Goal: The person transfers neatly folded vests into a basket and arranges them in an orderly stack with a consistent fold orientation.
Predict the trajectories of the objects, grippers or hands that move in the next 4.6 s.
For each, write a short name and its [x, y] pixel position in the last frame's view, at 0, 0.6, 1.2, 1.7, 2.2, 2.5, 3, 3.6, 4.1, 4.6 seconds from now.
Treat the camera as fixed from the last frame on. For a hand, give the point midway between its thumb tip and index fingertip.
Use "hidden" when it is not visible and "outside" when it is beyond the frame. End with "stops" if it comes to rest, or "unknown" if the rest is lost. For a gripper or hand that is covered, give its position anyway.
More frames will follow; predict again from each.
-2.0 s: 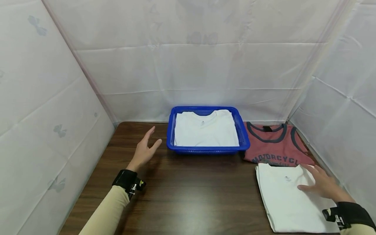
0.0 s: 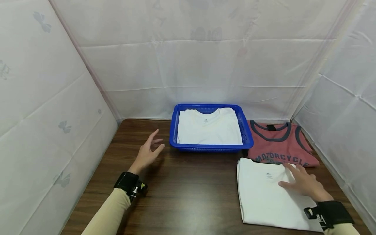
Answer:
folded white shirt: [274, 193] [262, 192] [246, 192] [235, 190] [222, 189] [215, 188] [211, 187] stops
left hand: [156, 137] [156, 140] [160, 148] [164, 151] [168, 158] [169, 162] [175, 166] [176, 164] [179, 160] [178, 161]
right hand: [278, 174] [270, 173] [259, 173] [250, 170] [237, 167] [230, 167] [226, 163] [229, 160] [231, 159] [229, 161]

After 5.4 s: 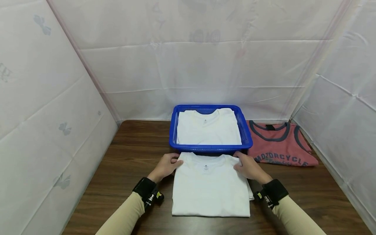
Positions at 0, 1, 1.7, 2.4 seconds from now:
folded white shirt: [210, 184] [210, 185] [209, 177] [210, 162]
left hand: [177, 160] [175, 160] [172, 154] [171, 140]
right hand: [229, 163] [232, 161] [240, 153] [246, 142]

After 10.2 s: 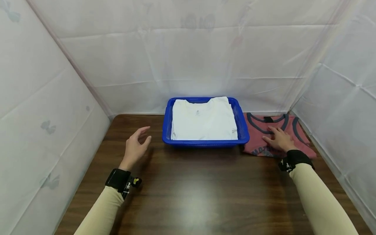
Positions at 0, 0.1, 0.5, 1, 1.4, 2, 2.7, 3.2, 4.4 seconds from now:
folded red printed vest: [277, 135] [277, 135] [277, 134] [277, 135] [278, 137] [279, 141] [282, 152] [285, 163] [289, 183]
left hand: [145, 132] [145, 133] [145, 133] [145, 135] [144, 136] [143, 138] [144, 139] stops
right hand: [262, 131] [262, 132] [262, 133] [262, 134] [263, 136] [266, 143] [270, 154] [273, 166] [275, 186]

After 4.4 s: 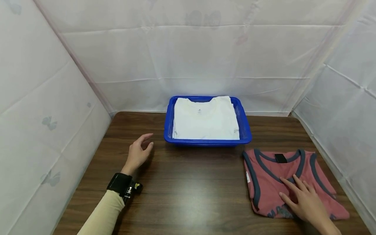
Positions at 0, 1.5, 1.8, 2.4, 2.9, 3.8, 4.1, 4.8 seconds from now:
folded red printed vest: [290, 184] [287, 187] [286, 187] [274, 188] [258, 189] [231, 190] [223, 190] [212, 190]
left hand: [147, 139] [147, 141] [146, 141] [145, 142] [145, 143] [151, 147] [154, 150] [168, 159]
right hand: [276, 187] [295, 163] [293, 163] [279, 166] [266, 168] [244, 167] [238, 165] [228, 163]

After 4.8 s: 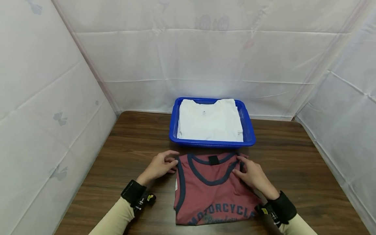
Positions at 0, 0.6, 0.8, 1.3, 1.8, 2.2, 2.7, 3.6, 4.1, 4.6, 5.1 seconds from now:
folded red printed vest: [216, 190] [216, 188] [216, 189] [216, 189] [215, 187] [215, 187] [216, 189] [218, 189] [218, 188] [218, 184] [219, 172]
left hand: [173, 158] [174, 158] [176, 159] [178, 162] [178, 160] [177, 161] [176, 160] [177, 161] [180, 164] [179, 166] [177, 156]
right hand: [232, 164] [243, 158] [242, 154] [232, 155] [233, 156] [235, 159] [244, 162] [250, 162] [243, 162] [249, 164] [255, 155]

